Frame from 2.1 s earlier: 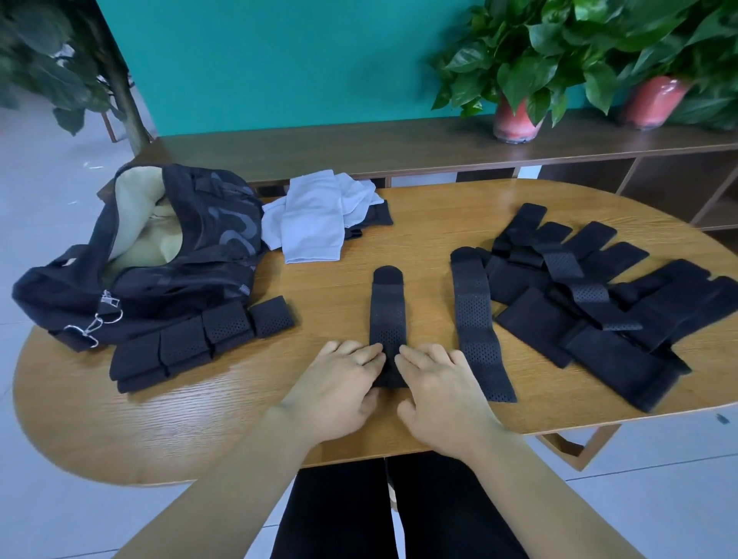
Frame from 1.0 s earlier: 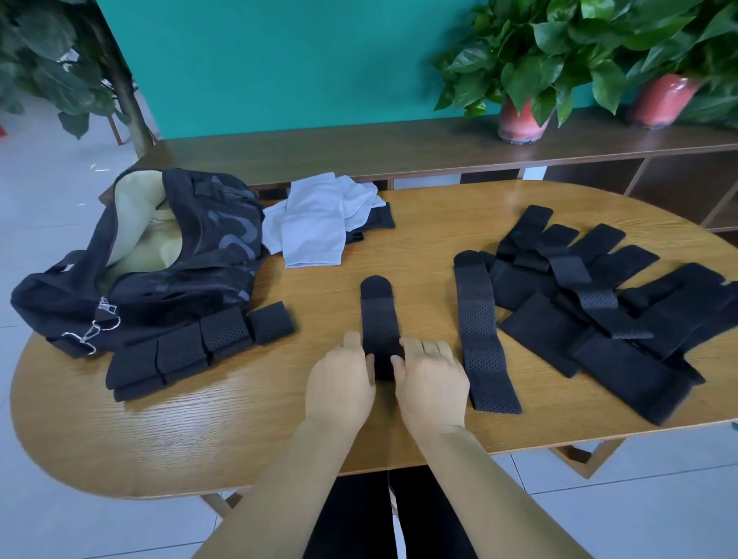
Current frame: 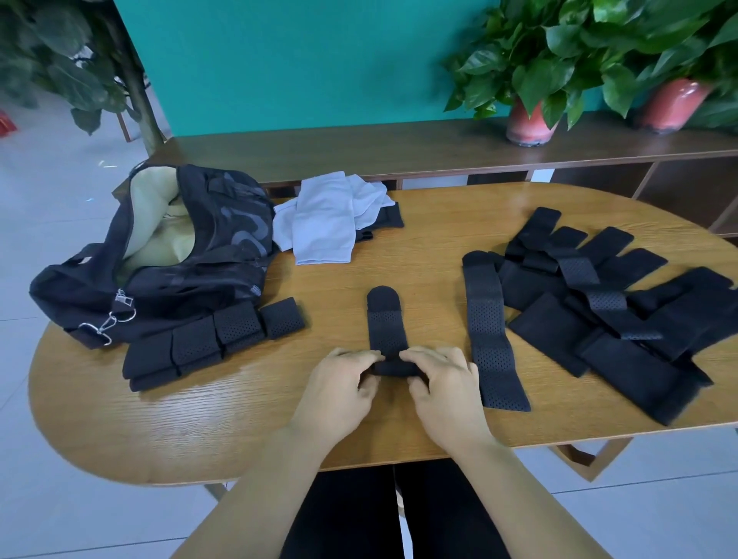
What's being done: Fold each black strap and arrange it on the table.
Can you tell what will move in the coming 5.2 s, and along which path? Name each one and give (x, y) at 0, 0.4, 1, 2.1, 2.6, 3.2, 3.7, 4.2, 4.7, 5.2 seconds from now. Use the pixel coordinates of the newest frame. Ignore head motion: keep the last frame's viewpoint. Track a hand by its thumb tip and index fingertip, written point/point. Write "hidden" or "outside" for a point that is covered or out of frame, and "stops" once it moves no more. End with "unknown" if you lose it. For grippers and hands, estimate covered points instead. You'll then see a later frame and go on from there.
black perforated strap: (387, 334) (381, 327) (382, 327) (380, 344) (384, 366) (378, 346) (378, 351) (371, 360) (290, 298) (280, 302)
left hand: (374, 371)/(388, 350) (373, 348)/(367, 360) (375, 342)/(365, 325) (371, 372)/(385, 332) (367, 383)/(376, 359) (364, 348)/(349, 374) (367, 346)/(368, 329) (360, 379)/(367, 344) (276, 328)/(285, 304) (267, 330)/(271, 310)
right hand: (414, 372)/(400, 347) (402, 336)/(401, 341) (399, 336)/(406, 331) (397, 382)/(390, 364) (405, 388)/(397, 361) (403, 338)/(401, 335) (404, 371)/(391, 348) (384, 391)/(376, 356) (310, 322)/(296, 300) (294, 335)/(283, 313)

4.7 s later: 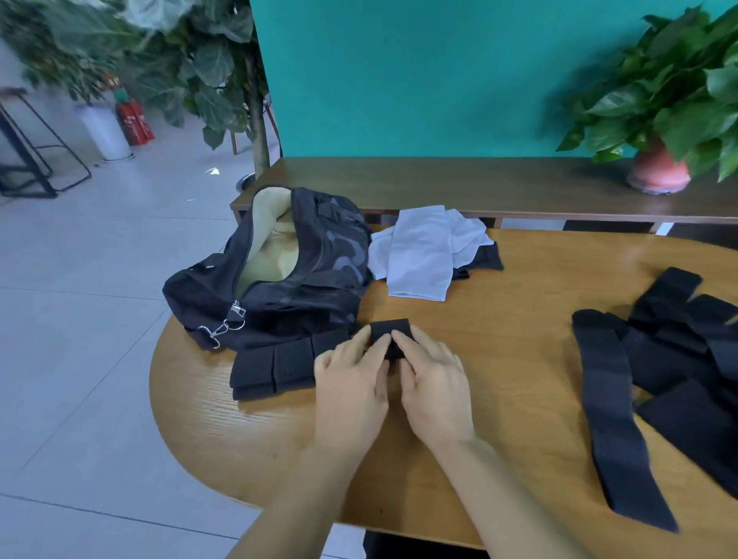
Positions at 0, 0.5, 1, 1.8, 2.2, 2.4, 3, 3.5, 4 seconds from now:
black perforated strap: (390, 335) (374, 335) (371, 343) stops
black perforated strap: (610, 409) (610, 409) (610, 409) (538, 407) (519, 403) (517, 405) (512, 401) (522, 399) (517, 380)
left hand: (373, 365)/(384, 342) (361, 363)/(364, 342) (417, 386)/(429, 349) (568, 491)/(566, 432) (533, 476)/(530, 453) (531, 487)/(529, 461) (532, 486)/(528, 462) (529, 500)/(527, 428) (513, 422)/(500, 406)
right hand: (408, 365)/(396, 339) (383, 371)/(375, 346) (454, 359)/(446, 323) (632, 455)/(616, 427) (564, 465)/(547, 435) (551, 475)/(527, 441) (543, 382)/(510, 343) (592, 498)/(542, 432) (549, 433)/(547, 417)

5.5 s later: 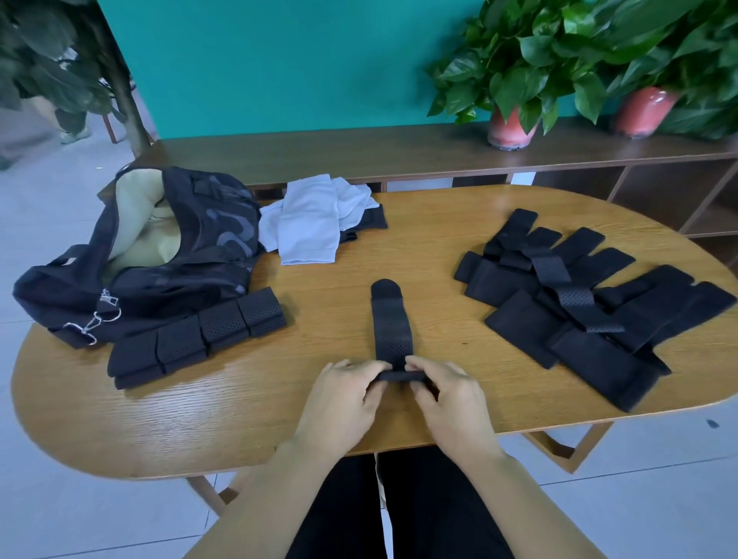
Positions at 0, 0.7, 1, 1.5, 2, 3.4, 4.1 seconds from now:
black perforated strap: (392, 334) (391, 327) (390, 324) (392, 335) (387, 337) (384, 358) (378, 342)
left hand: (386, 377)/(394, 357) (383, 351)/(375, 324) (378, 359)/(388, 338) (381, 371)/(391, 338) (378, 357)/(379, 355) (371, 385)/(385, 341) (366, 347)/(361, 348)
right hand: (417, 382)/(407, 355) (408, 354)/(413, 326) (416, 372)/(405, 348) (415, 387)/(402, 358) (410, 358)/(409, 357) (403, 396)/(396, 371) (393, 355)/(398, 347)

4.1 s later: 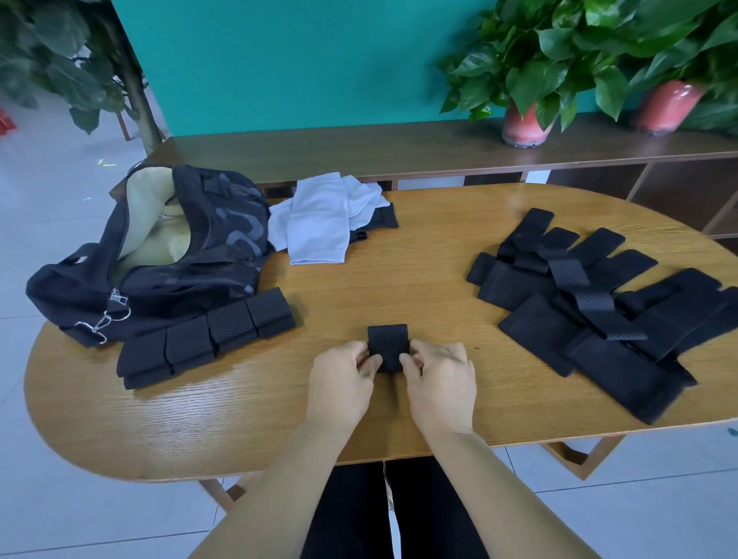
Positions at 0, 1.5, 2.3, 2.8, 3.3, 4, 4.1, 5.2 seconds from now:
black perforated strap: (389, 346) (308, 370) (183, 327) stops
black perforated strap: (589, 297) (589, 297) (589, 297) (589, 297) (589, 297) (593, 277) (593, 274) (441, 324)
left hand: (376, 351)/(371, 351) (298, 392)/(308, 355) (178, 359)/(184, 334) (268, 354)/(278, 316) (470, 335)/(479, 308) (590, 329)/(604, 320) (575, 316)/(590, 310) (462, 376)/(452, 353)
right hand: (403, 359)/(409, 351) (330, 400)/(318, 369) (207, 350)/(203, 324) (306, 336)/(302, 309) (510, 334)/(512, 314) (640, 350)/(648, 308) (619, 357)/(636, 308) (491, 334)/(478, 335)

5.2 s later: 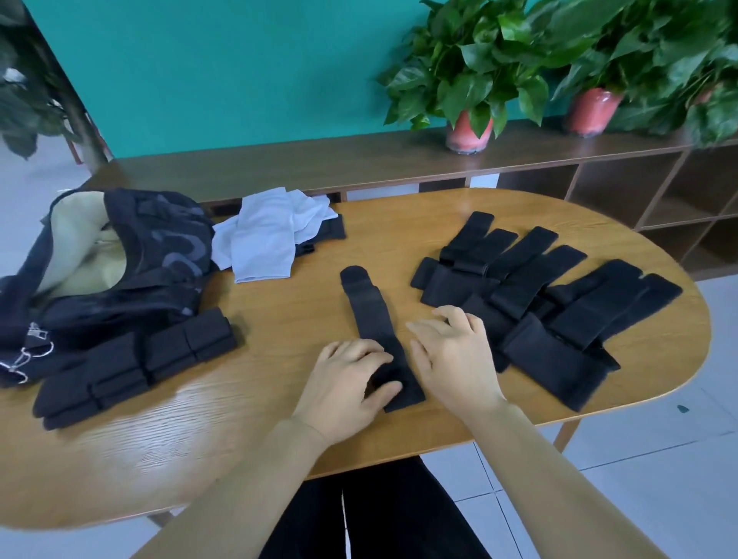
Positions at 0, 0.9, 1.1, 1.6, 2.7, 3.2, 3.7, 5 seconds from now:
black perforated strap: (376, 332) (358, 337) (358, 337) (356, 329) (360, 321) (356, 343) (350, 329) (352, 339)
left hand: (398, 381)/(392, 359) (358, 393)/(361, 369) (359, 391)/(363, 371) (336, 414)/(353, 356) (358, 370)/(355, 342) (351, 398)/(355, 373) (339, 367)/(341, 364) (345, 375)/(356, 339)
right hand: (424, 337)/(416, 339) (372, 316)/(349, 288) (373, 311)/(349, 283) (403, 395)/(360, 347) (373, 371)/(376, 361) (379, 415)/(371, 382) (370, 357)/(377, 366) (372, 379)/(360, 344)

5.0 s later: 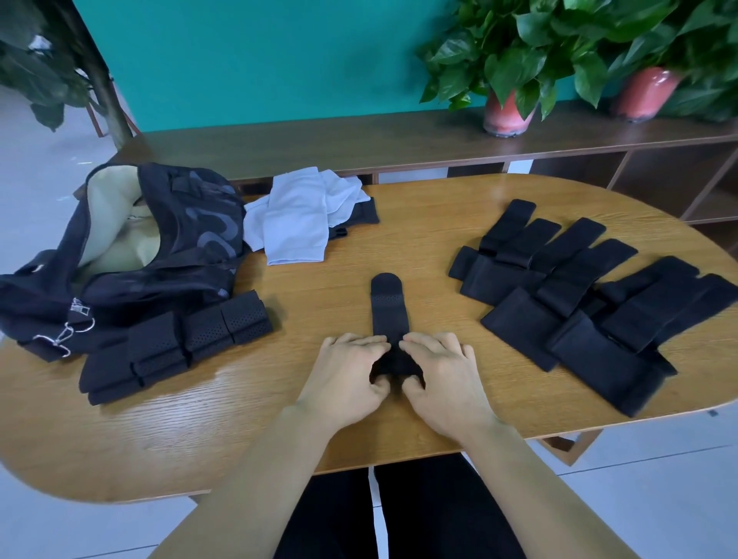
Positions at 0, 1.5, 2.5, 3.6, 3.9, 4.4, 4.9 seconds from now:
black perforated strap: (391, 328) (381, 319) (381, 338) (374, 334) (366, 342) (227, 310) (193, 317)
left hand: (385, 366)/(396, 329) (373, 339)/(383, 317) (364, 346)/(361, 358) (359, 334)/(361, 317) (348, 368)/(355, 329) (208, 344)/(218, 320) (173, 350)/(172, 320)
right hand: (412, 371)/(399, 335) (407, 355)/(397, 337) (397, 342)/(400, 347) (390, 331)/(387, 302) (375, 358)/(368, 324) (244, 340)/(234, 315) (224, 336)/(215, 309)

